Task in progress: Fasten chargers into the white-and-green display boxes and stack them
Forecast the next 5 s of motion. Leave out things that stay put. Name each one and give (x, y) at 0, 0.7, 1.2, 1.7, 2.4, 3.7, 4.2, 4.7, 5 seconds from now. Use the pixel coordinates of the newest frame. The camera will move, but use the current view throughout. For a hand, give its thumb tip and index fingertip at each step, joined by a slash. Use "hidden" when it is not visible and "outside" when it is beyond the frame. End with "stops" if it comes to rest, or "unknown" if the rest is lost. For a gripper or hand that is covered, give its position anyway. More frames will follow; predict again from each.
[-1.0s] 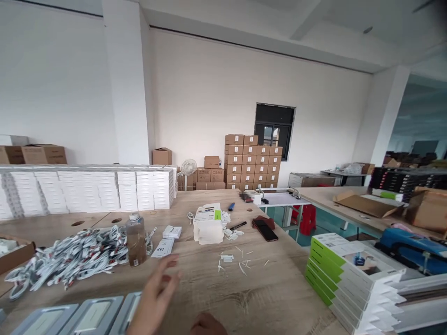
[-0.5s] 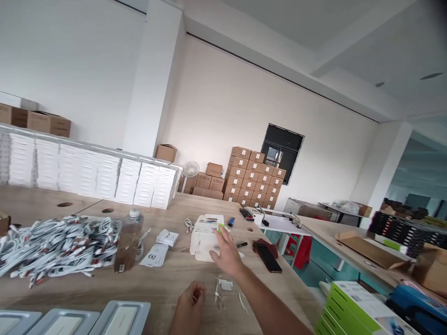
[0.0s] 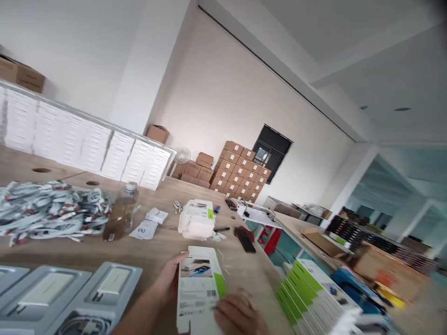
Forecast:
white-and-green display box: (198, 290) outside (197, 325) (214, 309) (203, 320) stops
small white hang tab: (209, 259) (209, 259) (209, 259) (209, 259) (209, 259) (198, 287) (199, 288) (200, 284) (199, 282)
left hand: (192, 256)/(199, 259) (196, 296)/(198, 289) (203, 293)/(201, 288) (209, 285)/(203, 286) (201, 295)/(204, 281) (208, 286)/(205, 303) (207, 289)/(204, 305) (205, 280)/(201, 297) (205, 277)/(203, 292)
right hand: (225, 324)/(211, 316) (210, 301)/(207, 293) (209, 289)/(206, 287) (210, 297)/(205, 300) (222, 267)/(218, 264) (207, 281)/(206, 297) (212, 280)/(209, 291) (227, 270)/(219, 270) (210, 275)/(204, 269)

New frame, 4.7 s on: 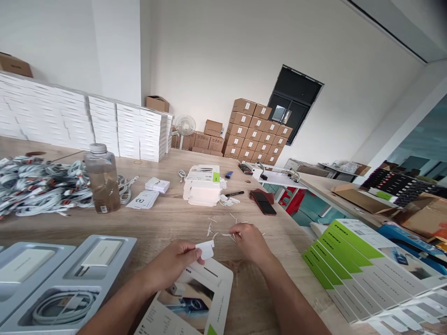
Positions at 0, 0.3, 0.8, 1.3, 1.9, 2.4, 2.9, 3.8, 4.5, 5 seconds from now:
white-and-green display box: (190, 302) (190, 302) (195, 288) (196, 285) (196, 282) (198, 284) (199, 284) (200, 282) (194, 264) (205, 260)
small white hang tab: (205, 249) (206, 247) (203, 241) (201, 237) (201, 236) hidden hidden hidden hidden hidden
left hand: (204, 249)/(202, 266) (205, 246)/(205, 261) (197, 243)/(198, 245) (196, 238)/(197, 240) (197, 235)/(200, 236) (204, 242)/(201, 240) (205, 246)/(204, 237) (203, 242)/(204, 236) (177, 220)/(200, 233) (197, 239)/(217, 243)
right hand: (238, 234)/(228, 234) (213, 242)/(206, 236) (214, 241)/(207, 242) (212, 246)/(204, 250) (213, 245)/(205, 247) (210, 251)/(210, 229) (213, 252)/(210, 234) (213, 246)/(212, 234) (228, 225)/(223, 220) (221, 234)/(222, 234)

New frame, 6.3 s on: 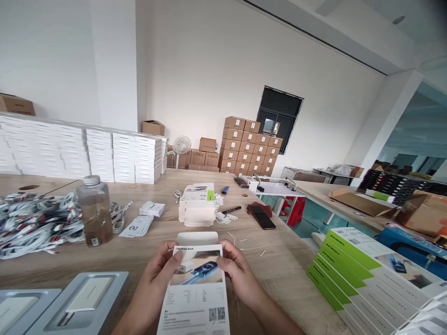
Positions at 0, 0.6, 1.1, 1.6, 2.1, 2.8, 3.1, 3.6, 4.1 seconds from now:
white-and-green display box: (197, 290) (197, 299) (205, 301) (205, 301) (198, 301) (202, 298) (201, 322) (194, 313) hidden
small white hang tab: hidden hidden hidden (214, 261) (207, 263) (210, 249) (213, 291) hidden hidden
left hand: (185, 250)/(183, 251) (193, 262)/(193, 269) (199, 272)/(200, 273) (194, 266)/(196, 255) (193, 264)/(194, 264) (193, 257)/(193, 260) (202, 286)/(203, 298) (200, 314)/(202, 314) (200, 315)/(198, 310)
right hand: (217, 256)/(212, 249) (214, 258)/(216, 259) (214, 263)/(212, 260) (214, 266)/(212, 273) (210, 269)/(202, 274) (221, 246)/(211, 258) (229, 239)/(230, 245) (134, 240)/(129, 236) (135, 229)/(134, 231)

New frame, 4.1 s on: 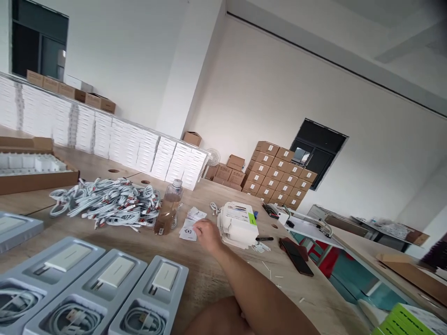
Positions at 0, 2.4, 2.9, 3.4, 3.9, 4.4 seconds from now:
white-and-green display box: hidden (269, 282) (270, 268) (262, 257) (276, 297) (270, 314)
tray with charger and cable: (155, 298) (174, 279) (311, 257) hidden hidden hidden
small white hang tab: hidden (235, 276) (238, 270) (232, 264) outside hidden
right hand: (195, 228)/(193, 230) (184, 298)/(185, 243) (327, 269)/(331, 247) (295, 259)/(293, 242) (288, 273)/(282, 250) (279, 271)/(272, 285)

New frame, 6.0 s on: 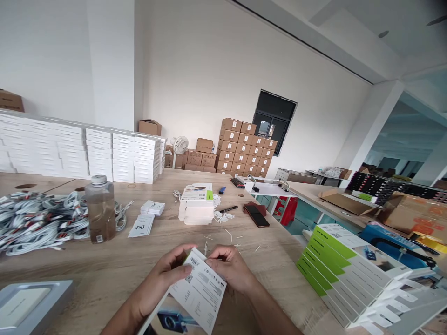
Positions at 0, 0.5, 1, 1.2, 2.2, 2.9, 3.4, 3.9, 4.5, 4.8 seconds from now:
white-and-green display box: (189, 300) (179, 295) (181, 294) (191, 287) (297, 209) (333, 227) (358, 240) stops
white-and-green display box: (197, 197) (197, 197) (197, 197) (197, 197) (197, 197) (197, 197) (194, 199) (160, 279) (178, 307) (180, 315)
left hand: (193, 264)/(198, 247) (185, 253)/(186, 242) (184, 250)/(187, 239) (185, 245)/(185, 236) (179, 240)/(165, 225) (184, 254)/(183, 242) (186, 257)/(187, 258) (158, 243)/(168, 245) (187, 276)/(193, 269) (188, 281)/(190, 277)
right hand: (207, 262)/(209, 266) (212, 252)/(201, 248) (212, 266)/(202, 249) (215, 251)/(210, 235) (301, 242)/(308, 205) unknown

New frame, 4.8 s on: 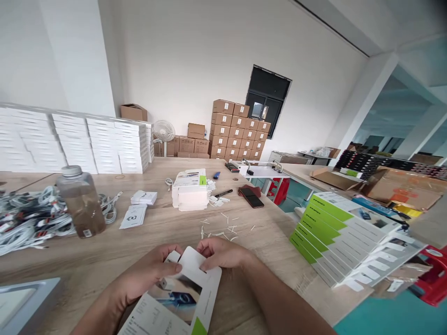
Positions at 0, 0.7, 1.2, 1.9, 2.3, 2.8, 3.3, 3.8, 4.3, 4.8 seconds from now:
white-and-green display box: (178, 298) (184, 300) (186, 297) (177, 290) (171, 303) (174, 302) (174, 302) (174, 302) (172, 300) (175, 294)
small white hang tab: hidden hidden hidden (214, 203) (190, 228) (182, 243) (188, 250) (188, 247) (189, 246) (186, 244)
left hand: (184, 267)/(186, 262) (195, 268)/(196, 263) (191, 256)/(190, 262) (181, 262)/(185, 254) (184, 244)/(187, 259) (185, 244)/(185, 255) (189, 252)/(193, 264) (182, 248)/(181, 259) (185, 246)/(185, 259) (178, 253)/(180, 248)
right hand: (201, 272)/(197, 258) (205, 266)/(199, 266) (218, 233)/(218, 241) (217, 205)/(218, 204) (198, 229)/(189, 227) (191, 246)/(184, 246) (191, 248)/(190, 259) (222, 229)/(217, 232) (199, 238)/(193, 235) (199, 239)/(192, 242)

